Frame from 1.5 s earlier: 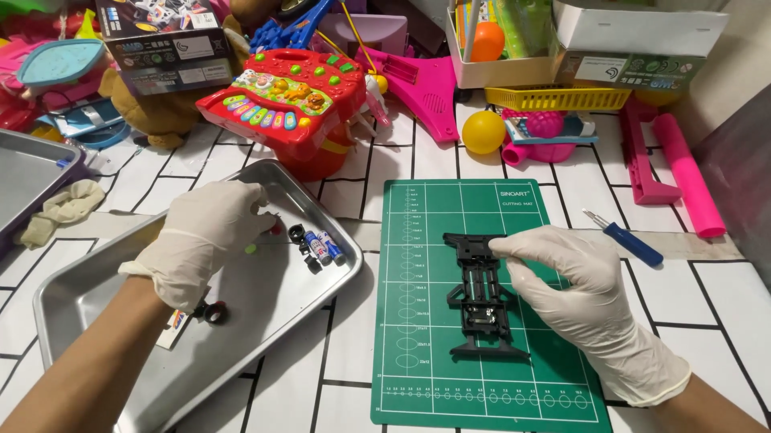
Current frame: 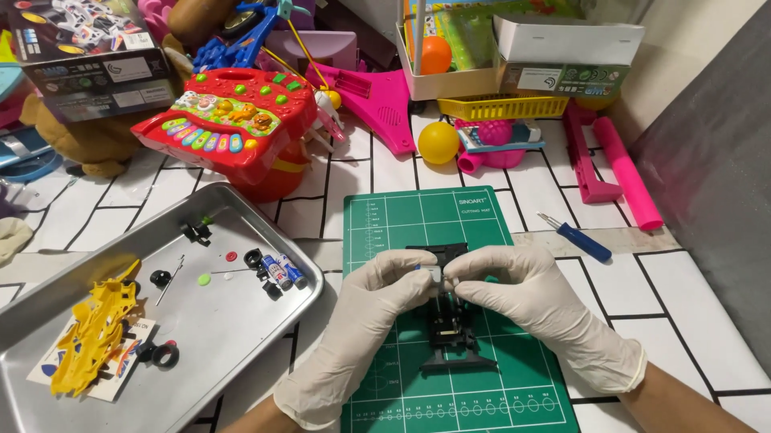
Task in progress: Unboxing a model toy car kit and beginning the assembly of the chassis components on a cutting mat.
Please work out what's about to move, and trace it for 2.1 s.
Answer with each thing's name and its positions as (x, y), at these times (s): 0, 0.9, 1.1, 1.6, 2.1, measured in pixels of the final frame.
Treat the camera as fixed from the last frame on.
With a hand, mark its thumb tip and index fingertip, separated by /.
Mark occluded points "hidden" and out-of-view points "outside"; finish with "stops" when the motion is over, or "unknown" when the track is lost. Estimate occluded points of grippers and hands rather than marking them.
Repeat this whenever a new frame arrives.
left hand: (431, 273)/(433, 260) (431, 299)/(414, 283) (429, 298)/(412, 282) (429, 297)/(414, 283) (429, 295)/(423, 284)
right hand: (455, 287)/(446, 273) (454, 296)/(453, 286) (456, 299)/(457, 289) (451, 305)/(453, 294) (445, 318)/(454, 311)

